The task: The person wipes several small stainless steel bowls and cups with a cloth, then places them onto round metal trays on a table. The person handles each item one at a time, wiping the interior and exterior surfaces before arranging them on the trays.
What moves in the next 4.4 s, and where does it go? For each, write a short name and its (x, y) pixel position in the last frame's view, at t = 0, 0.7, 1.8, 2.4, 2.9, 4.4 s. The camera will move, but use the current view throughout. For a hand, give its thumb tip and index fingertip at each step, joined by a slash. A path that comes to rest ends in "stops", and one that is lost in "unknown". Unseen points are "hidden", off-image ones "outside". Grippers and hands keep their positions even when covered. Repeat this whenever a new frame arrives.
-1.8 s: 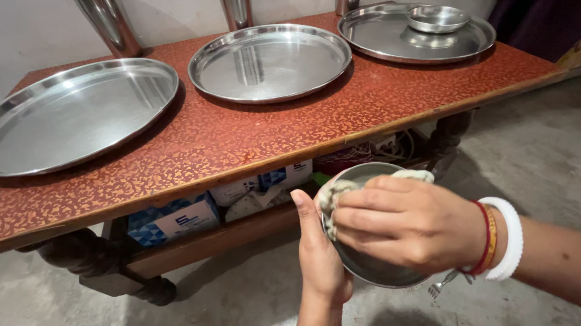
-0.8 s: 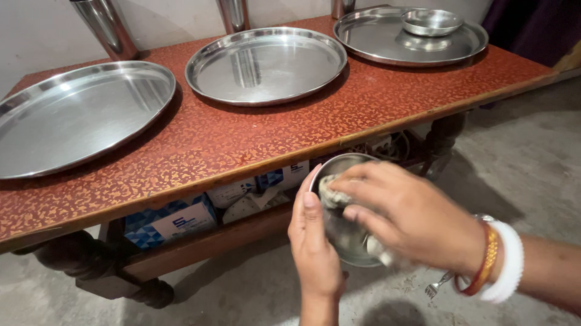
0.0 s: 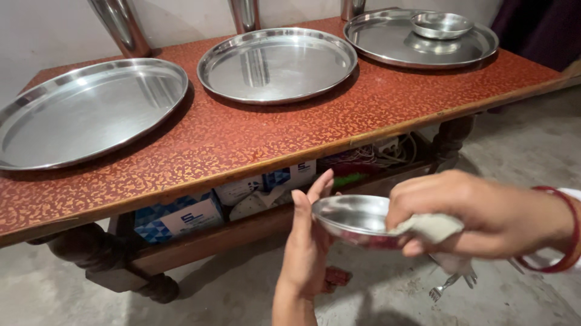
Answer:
small shallow steel bowl: (363, 220) (362, 180) (378, 172) (380, 177) (387, 180) (375, 218)
off-white wiping cloth: (434, 232) (374, 218) (354, 193) (360, 189) (423, 181) (452, 248)
left hand: (291, 191)/(328, 169) (353, 219)/(345, 183) (389, 233)/(383, 212) (395, 239)/(396, 223) (406, 245)/(397, 228) (333, 210)/(326, 176)
right hand: (412, 257)/(402, 240) (375, 239)/(351, 190) (367, 222)/(342, 200) (371, 223)/(346, 202) (426, 138)/(400, 120) (453, 242)/(417, 221)

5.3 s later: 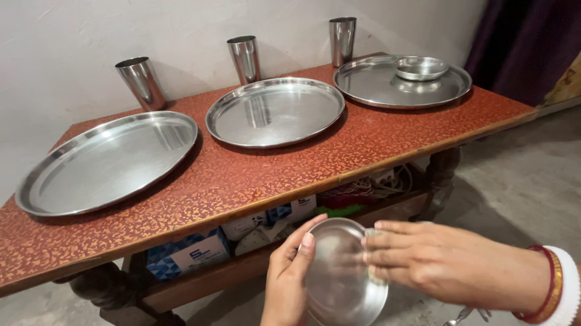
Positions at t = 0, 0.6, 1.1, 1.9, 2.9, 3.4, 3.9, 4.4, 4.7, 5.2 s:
small shallow steel bowl: (343, 273) (336, 259) (348, 269) (373, 258) (313, 79) (293, 82) (291, 89) (292, 89) (290, 86) (308, 86)
off-white wiping cloth: (376, 261) (370, 286) (416, 296) hidden hidden hidden hidden hidden hidden hidden
left hand: (310, 233)/(327, 218) (301, 231)/(310, 217) (315, 247)/(324, 240) (335, 232)/(342, 220) (286, 74)/(287, 75) (275, 82)/(274, 88) (274, 85)/(273, 91) (277, 83)/(274, 90) (279, 73)/(272, 83) (331, 52)/(309, 40)
right hand: (401, 280)/(361, 267) (393, 299)/(358, 282) (407, 280)/(400, 276) (414, 244)/(396, 232) (337, 72)/(340, 69) (312, 78)/(310, 80) (312, 84)/(310, 87) (313, 83)/(314, 87) (321, 73)/(324, 74) (389, 52)/(387, 46)

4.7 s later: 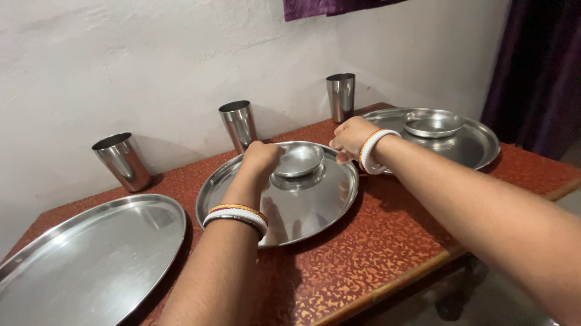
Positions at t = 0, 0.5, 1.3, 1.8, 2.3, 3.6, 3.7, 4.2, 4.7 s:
left hand: (282, 149)/(274, 158) (347, 134)/(317, 118) outside outside outside outside outside outside outside
right hand: (332, 143)/(335, 145) (419, 128)/(412, 117) outside outside outside outside outside outside outside

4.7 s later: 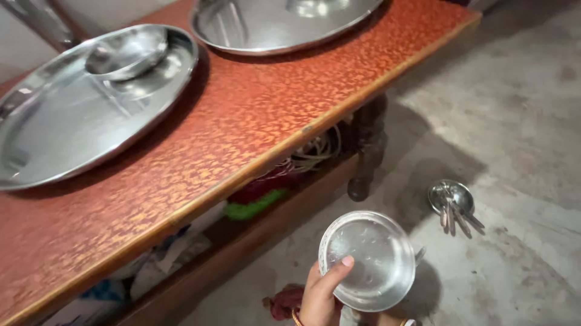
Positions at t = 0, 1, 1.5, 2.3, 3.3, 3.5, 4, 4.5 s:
off-white wiping cloth: (352, 318) (490, 304) outside outside outside outside outside outside
small shallow steel bowl: (367, 261) outside outside outside outside outside outside outside
left hand: (346, 261)/(356, 246) outside outside outside/(59, 286) outside outside outside/(50, 324) outside/(122, 325)
right hand: (369, 299)/(358, 277) outside/(481, 248) outside outside/(136, 325) outside outside outside outside

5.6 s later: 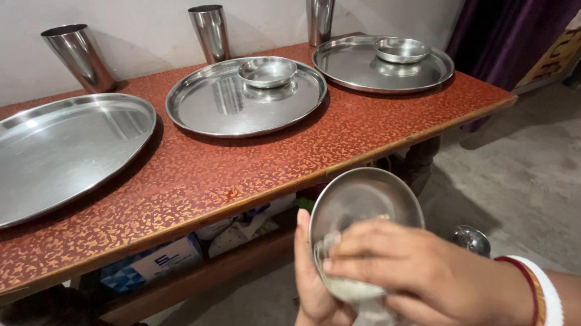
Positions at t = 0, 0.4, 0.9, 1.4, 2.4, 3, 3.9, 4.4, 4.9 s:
off-white wiping cloth: (350, 281) (385, 185) (389, 300) (385, 280) (387, 219) (382, 223) (382, 231) (433, 198) (415, 233)
small shallow steel bowl: (366, 228) (360, 227) (351, 218) (363, 220) (378, 198) (413, 194) (403, 249) (408, 219) (367, 201)
left hand: (297, 217)/(358, 210) (299, 208)/(350, 193) (287, 216)/(346, 193) (304, 214)/(346, 184) (377, 251)/(369, 204) (420, 275)/(418, 248) (433, 282)/(434, 249) (432, 282)/(429, 258) (394, 254)/(371, 213)
right hand: (385, 297)/(330, 267) (422, 215)/(394, 200) (419, 315)/(368, 282) (395, 298)/(363, 251) (407, 295)/(375, 235) (402, 276)/(370, 245) (396, 235)/(382, 217) (430, 155)/(394, 148) (423, 221)/(424, 169)

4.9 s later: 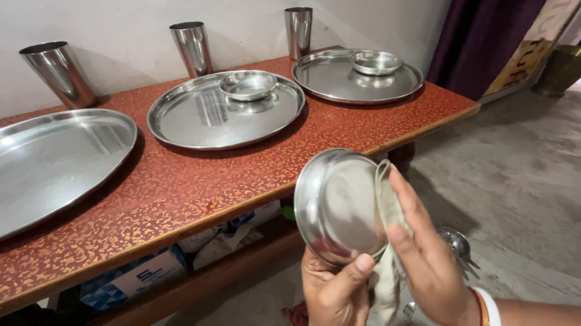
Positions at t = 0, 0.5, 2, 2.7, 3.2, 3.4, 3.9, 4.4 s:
off-white wiping cloth: (389, 237) (376, 245) (355, 254) (349, 229) (401, 271) (368, 253) (364, 254) (368, 227)
small shallow steel bowl: (342, 208) (341, 203) (363, 241) (355, 250) (335, 234) (342, 236) (345, 246) (341, 240)
left hand: (368, 258)/(347, 220) (321, 242)/(310, 198) (306, 239)/(353, 217) (302, 225)/(345, 211) (280, 235)/(322, 212) (291, 241)/(333, 217) (288, 237)/(337, 222) (301, 231)/(337, 206)
right hand: (395, 226)/(394, 176) (393, 259)/(369, 257) (358, 291)/(346, 223) (382, 243)/(346, 217) (413, 269)/(353, 241) (373, 264)/(345, 209) (359, 238)/(336, 209) (379, 256)/(358, 248)

